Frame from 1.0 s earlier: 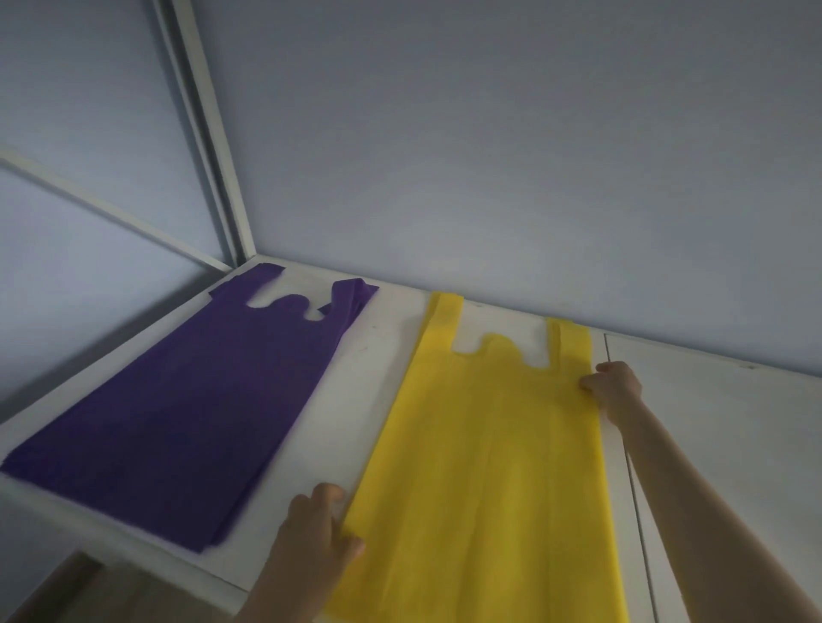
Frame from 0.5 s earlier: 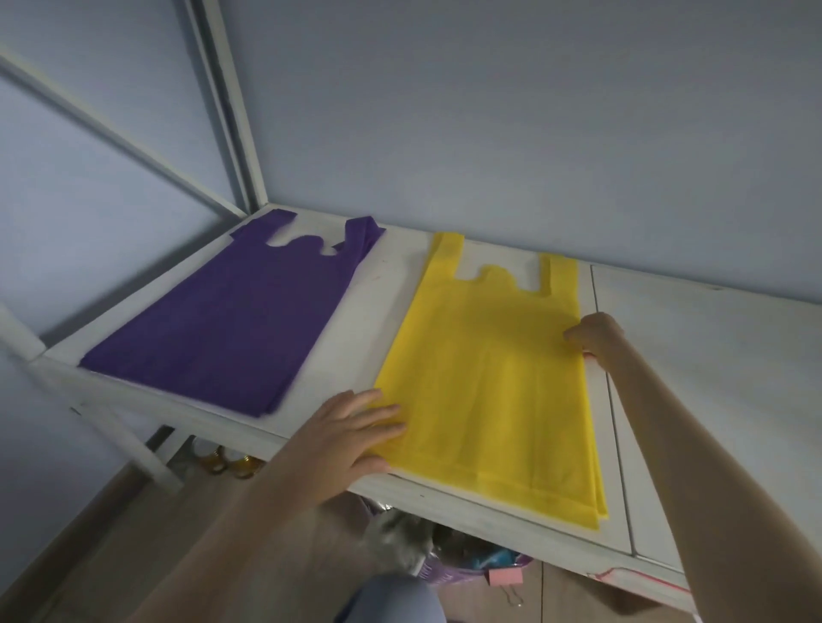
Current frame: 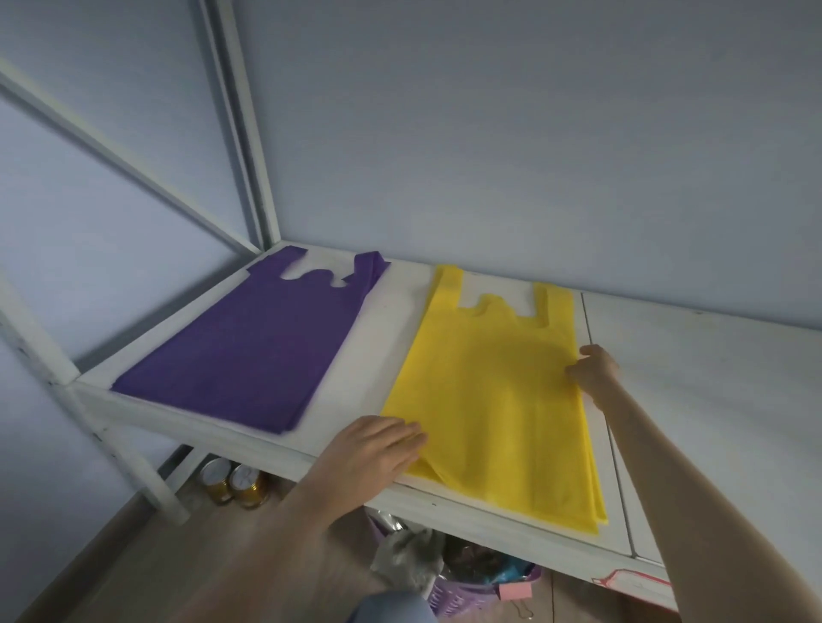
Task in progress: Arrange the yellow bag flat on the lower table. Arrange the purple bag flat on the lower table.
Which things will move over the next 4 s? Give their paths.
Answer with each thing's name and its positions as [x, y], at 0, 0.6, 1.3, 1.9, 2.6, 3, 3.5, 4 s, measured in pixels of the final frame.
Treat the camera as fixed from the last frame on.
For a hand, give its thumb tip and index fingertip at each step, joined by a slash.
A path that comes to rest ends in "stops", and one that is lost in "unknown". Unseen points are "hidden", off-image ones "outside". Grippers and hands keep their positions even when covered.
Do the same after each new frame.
yellow bag: [496, 396] [505, 400] [527, 379] stops
purple bag: [257, 343] [257, 343] [257, 343] [281, 351] [300, 346] [319, 356] [296, 339] [303, 345]
left hand: [416, 465]/[422, 465] [416, 475]/[421, 458] [195, 372]/[183, 359] [186, 354]/[174, 339] [195, 352]/[187, 359] unknown
right hand: [575, 372]/[585, 351] [575, 371]/[591, 353] [417, 353]/[413, 347] [376, 294]/[369, 296] [358, 262]/[377, 281] [366, 252]/[372, 256] [356, 260]/[354, 263] [385, 281]/[389, 277]

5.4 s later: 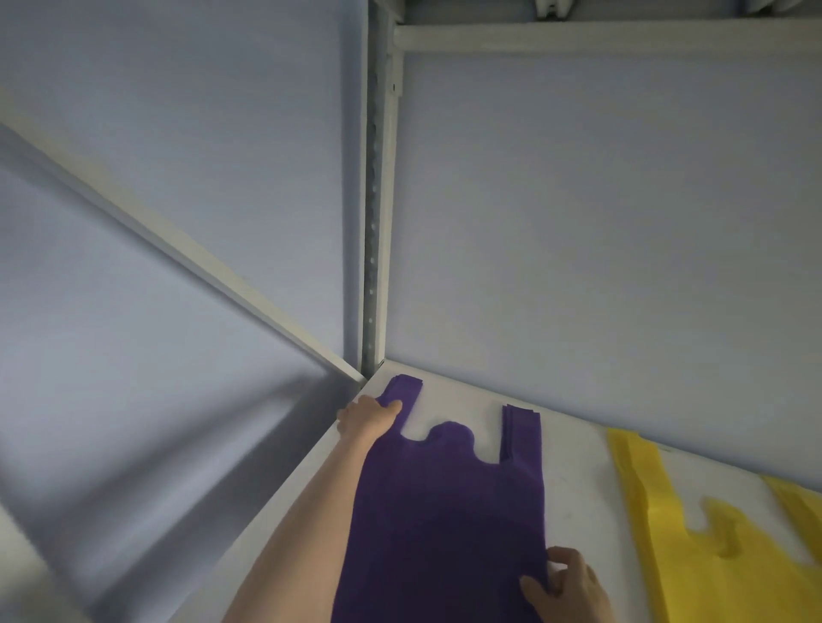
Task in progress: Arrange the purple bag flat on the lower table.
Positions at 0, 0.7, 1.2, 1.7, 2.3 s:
purple bag: [434, 546] [436, 547] [423, 568] [419, 578] [416, 583]
left hand: [396, 398]/[370, 408] [374, 397]/[352, 395] [324, 506]/[305, 498] [311, 521]/[319, 512] [305, 562]/[304, 539]
right hand: [514, 557]/[543, 546] [510, 550]/[537, 532] [536, 563]/[541, 563] [539, 581]/[547, 573] [550, 607]/[550, 568]

